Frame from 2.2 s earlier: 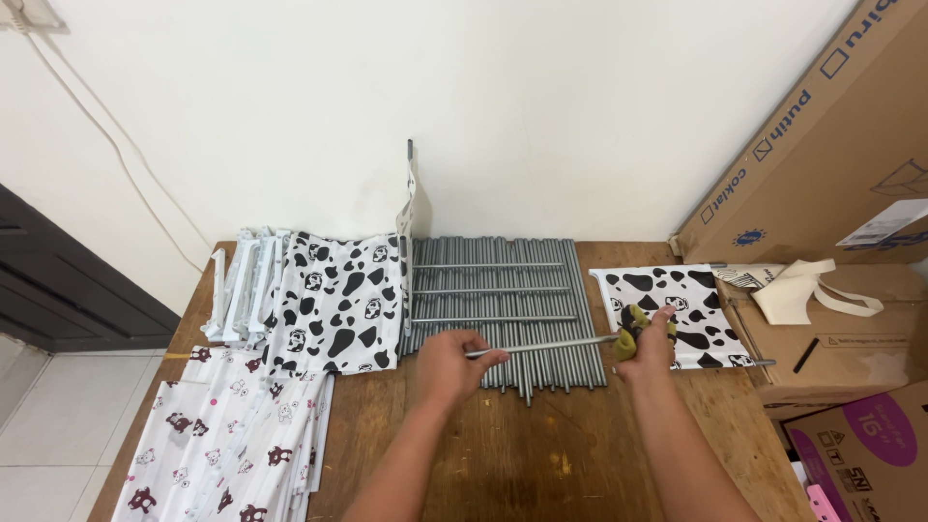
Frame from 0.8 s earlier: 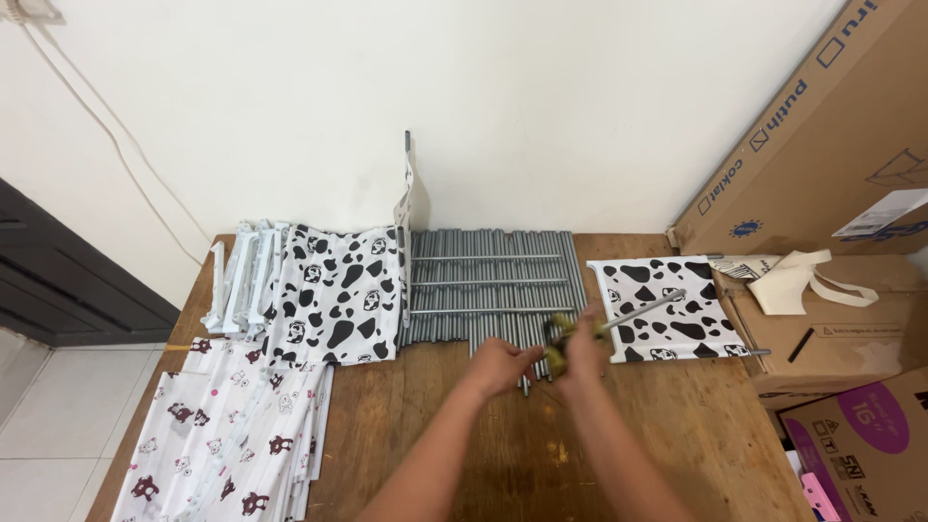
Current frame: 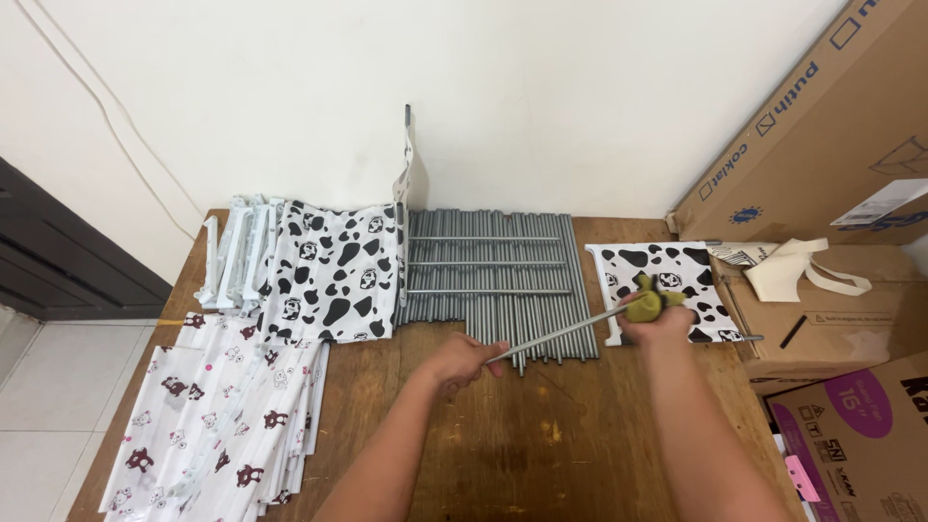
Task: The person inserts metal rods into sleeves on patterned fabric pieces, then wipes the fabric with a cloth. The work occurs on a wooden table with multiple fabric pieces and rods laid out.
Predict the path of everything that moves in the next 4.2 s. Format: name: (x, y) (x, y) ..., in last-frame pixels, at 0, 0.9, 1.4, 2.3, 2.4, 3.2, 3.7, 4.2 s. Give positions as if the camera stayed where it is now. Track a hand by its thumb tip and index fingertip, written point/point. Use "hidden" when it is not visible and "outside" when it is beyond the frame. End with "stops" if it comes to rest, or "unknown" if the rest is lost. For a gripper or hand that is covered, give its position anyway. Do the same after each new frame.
gray metal rod: (563, 332) (592, 316) (557, 330) (575, 336) (574, 334) (601, 298) (546, 317) (599, 298)
yellow and black cloth: (648, 302) (585, 315) (632, 309) (630, 320) (645, 320) (552, 326) (635, 307) (571, 306)
left hand: (506, 346)/(493, 376) (523, 341)/(504, 375) (496, 338)/(479, 359) (521, 346)/(504, 367) (508, 343)/(491, 358) (537, 331)/(533, 358) (498, 328)/(490, 330) (542, 317)/(530, 318)
right hand: (672, 302)/(646, 283) (616, 276)/(585, 292) (673, 278)/(641, 295) (672, 290)/(632, 301) (688, 295)/(645, 303) (579, 279)/(550, 300) (677, 280)/(643, 294) (604, 267)/(565, 284)

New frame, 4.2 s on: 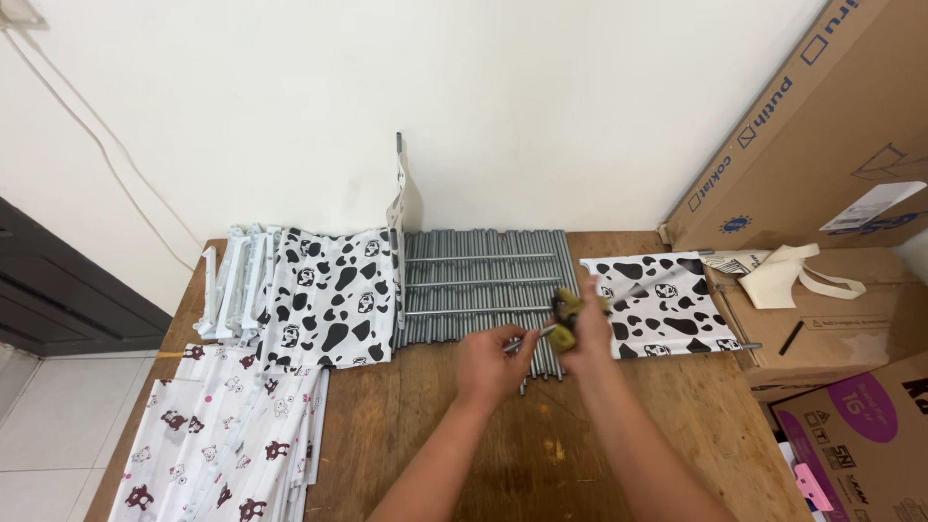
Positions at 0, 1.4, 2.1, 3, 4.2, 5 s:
gray metal rod: (592, 310) (524, 302) (503, 253) (592, 322) (564, 343) (601, 310)
yellow and black cloth: (566, 319) (550, 389) (550, 410) (571, 330) (610, 316) (583, 331)
left hand: (536, 332)/(524, 333) (521, 328)/(532, 342) (498, 296)/(502, 302) (535, 352)/(535, 367) (523, 359)/(522, 377) (552, 344)/(549, 378)
right hand: (596, 279)/(559, 297) (536, 354)/(522, 368) (531, 396)/(525, 402) (586, 301)/(563, 315) (627, 290)/(596, 294) (610, 288)/(581, 316)

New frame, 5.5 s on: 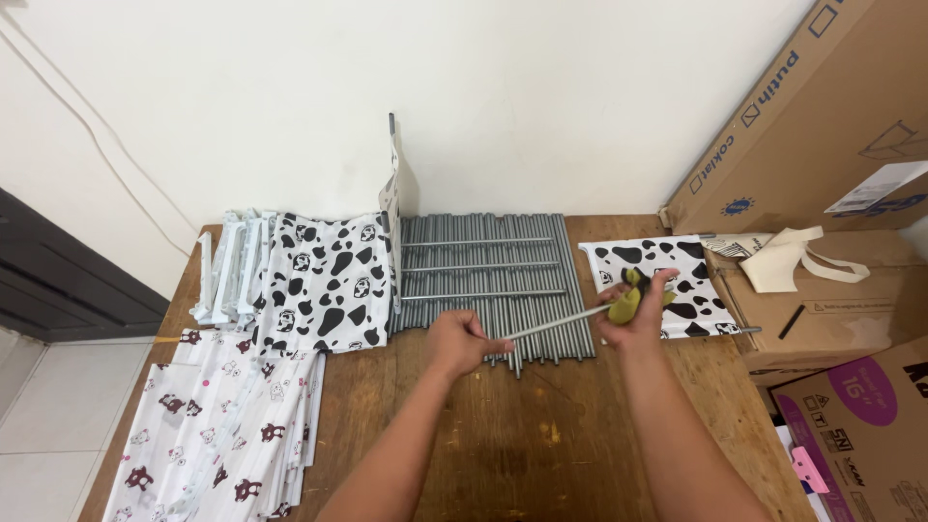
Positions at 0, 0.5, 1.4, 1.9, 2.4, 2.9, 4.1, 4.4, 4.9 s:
gray metal rod: (566, 320) (564, 318) (602, 308) (536, 314) (604, 320) (606, 305) (623, 313) (540, 324) (585, 328)
yellow and black cloth: (629, 297) (642, 295) (587, 312) (640, 303) (577, 325) (569, 324) (583, 324) (644, 316) (599, 326)
left hand: (509, 345)/(477, 346) (497, 333)/(499, 349) (516, 348)/(511, 344) (488, 326)/(478, 324) (516, 331)/(501, 357) (522, 339)/(518, 369) (533, 338)/(530, 351) (483, 317)/(475, 332) (501, 305)/(489, 328)
right hand: (685, 269)/(636, 283) (688, 261)/(647, 280) (624, 273)/(585, 294) (683, 274)/(646, 292) (605, 290)/(574, 305) (596, 286)/(558, 303) (613, 288)/(581, 302) (681, 291)/(649, 302) (621, 305)/(597, 310)

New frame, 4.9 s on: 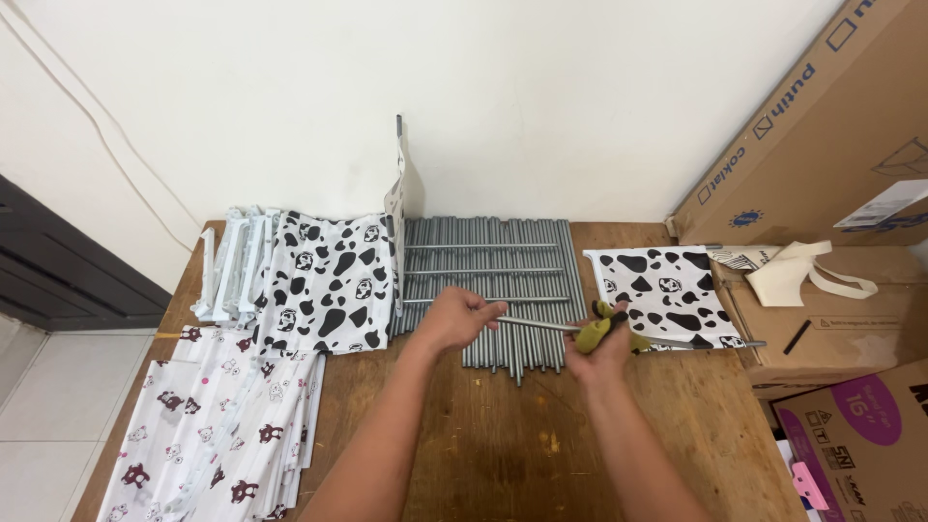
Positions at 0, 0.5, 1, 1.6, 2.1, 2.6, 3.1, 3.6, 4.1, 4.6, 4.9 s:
gray metal rod: (587, 332) (648, 268) (571, 305) (551, 294) (579, 298) (599, 312) (603, 320) (604, 322) (627, 324) (627, 304) (601, 244)
yellow and black cloth: (600, 329) (548, 317) (519, 379) (538, 377) stops
cow-print panel with attached rods: (397, 215) (397, 215) (397, 215) (397, 215) (397, 215) (397, 215) (379, 205) (380, 204) (363, 216) stops
left hand: (504, 307)/(491, 329) (513, 306)/(527, 312) (499, 340)/(498, 356) (492, 315)/(492, 340) (462, 261)/(453, 273) (427, 257)/(404, 253) (413, 254)/(405, 255) (418, 260)/(406, 251) (411, 249)/(393, 227) (433, 264)/(437, 232) (444, 271)/(451, 250)
right hand: (623, 310)/(599, 314) (543, 295)/(533, 303) (505, 353)/(515, 370) (542, 319)/(523, 327) (538, 298)/(527, 306) (540, 305)/(533, 312) (541, 315)/(536, 318) (544, 317)/(539, 323) (575, 320)/(566, 324) (578, 289)/(575, 291) (528, 238)/(525, 237)

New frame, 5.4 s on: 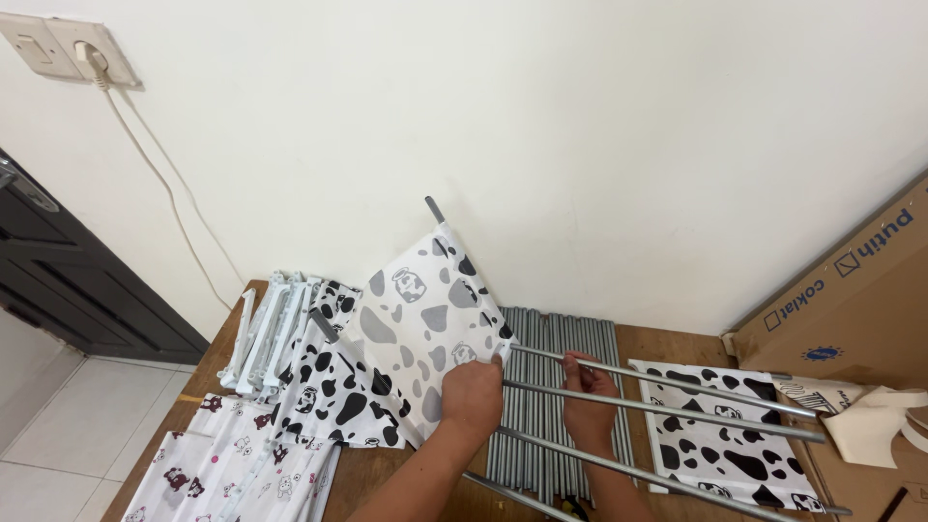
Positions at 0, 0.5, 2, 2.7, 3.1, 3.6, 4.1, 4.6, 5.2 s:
gray metal rod: (660, 380) (667, 362) (690, 393) (669, 437) (632, 410) (649, 423) (631, 404) (634, 405) (644, 428)
cow-print panel with attached rods: (420, 325) (406, 326) (491, 330) (530, 365) (520, 384) (523, 381) (524, 381) (524, 377) (520, 370)
left hand: (487, 378)/(494, 359) (488, 385)/(499, 381) (511, 477)/(516, 425) (475, 416)/(482, 411) (467, 421)/(470, 412) (467, 422)/(466, 420) (471, 425)/(458, 399) (511, 437)/(496, 415) (502, 433)/(499, 437)
right hand: (567, 359)/(564, 355) (558, 349)/(558, 345) (588, 369)/(576, 363) (590, 432)/(585, 432) (571, 449)/(572, 447) (571, 455)/(575, 455) (565, 452)/(579, 439) (535, 440)/(548, 426) (533, 437)/(534, 437)

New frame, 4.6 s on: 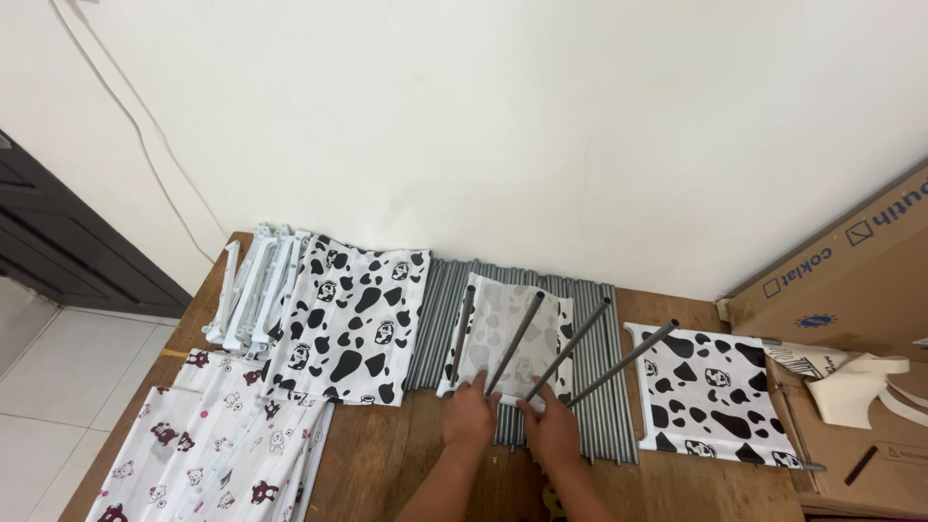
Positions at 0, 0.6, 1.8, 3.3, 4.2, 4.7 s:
gray metal rod: (621, 365) (628, 386) (715, 381) (536, 311) stops
cow-print panel with attached rods: (513, 338) (508, 331) (514, 309) (451, 278) (456, 298) (456, 298)
left hand: (497, 396)/(483, 374) (488, 392)/(485, 395) (467, 376)/(479, 410) (443, 372)/(433, 357) (440, 397)/(409, 388) (370, 389)/(360, 388)
right hand: (522, 399)/(534, 385) (519, 396)/(519, 396) (544, 388)/(540, 386) (552, 399)/(545, 401) (513, 405)/(518, 434) (408, 401)/(422, 396)

